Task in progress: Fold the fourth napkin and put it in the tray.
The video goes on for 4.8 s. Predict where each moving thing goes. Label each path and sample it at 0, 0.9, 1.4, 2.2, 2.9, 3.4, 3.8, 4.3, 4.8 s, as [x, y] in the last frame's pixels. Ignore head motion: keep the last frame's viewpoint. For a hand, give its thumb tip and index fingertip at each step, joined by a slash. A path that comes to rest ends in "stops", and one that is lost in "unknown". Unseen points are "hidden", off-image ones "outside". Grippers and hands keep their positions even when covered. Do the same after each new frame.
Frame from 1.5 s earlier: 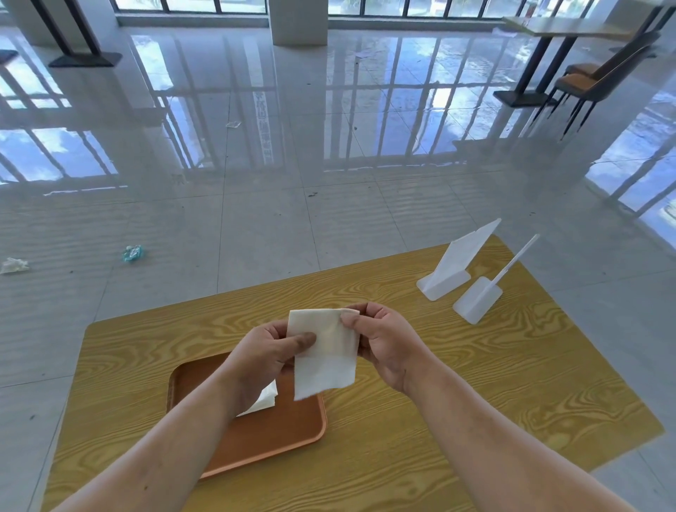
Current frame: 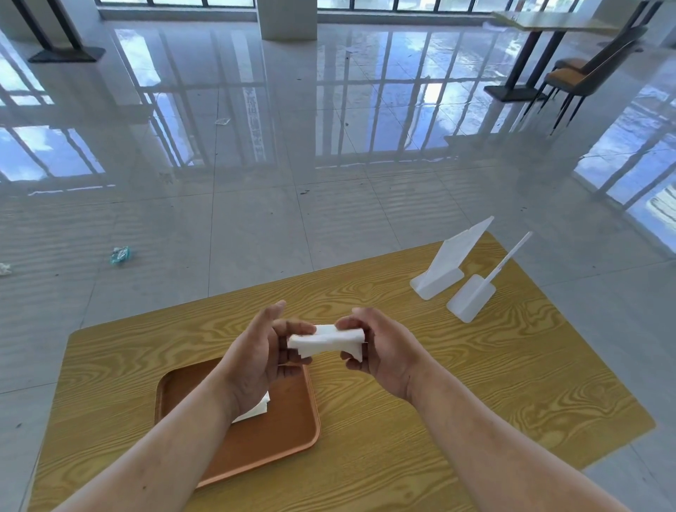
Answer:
white paper napkin: [326, 340] [261, 350] [232, 384] [235, 396] stops
left hand: [288, 308]/[316, 333] [242, 353]/[241, 359] [214, 387]/[208, 405] [217, 401]/[205, 416] [239, 436]/[236, 395] [240, 432]/[237, 392] [243, 425]/[230, 370] [238, 433]/[230, 397] [237, 427]/[233, 392]
right hand: [347, 322]/[335, 329] [287, 348]/[284, 351] [259, 380]/[266, 386] [258, 393]/[266, 399] [244, 435]/[246, 389] [248, 427]/[247, 388] [254, 425]/[246, 367] [242, 429]/[236, 382] [243, 424]/[239, 387]

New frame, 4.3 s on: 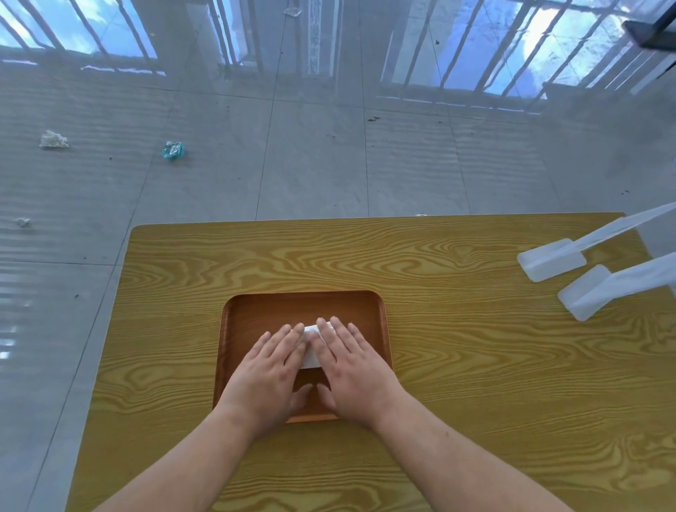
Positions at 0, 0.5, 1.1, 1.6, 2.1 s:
left hand: [310, 384]/[301, 340] [307, 375]/[304, 335] [299, 365]/[291, 318] [301, 376]/[298, 337] [298, 352]/[302, 311]
right hand: [314, 380]/[313, 327] [315, 374]/[312, 332] [328, 368]/[330, 321] [310, 389]/[311, 342] [303, 352]/[308, 310]

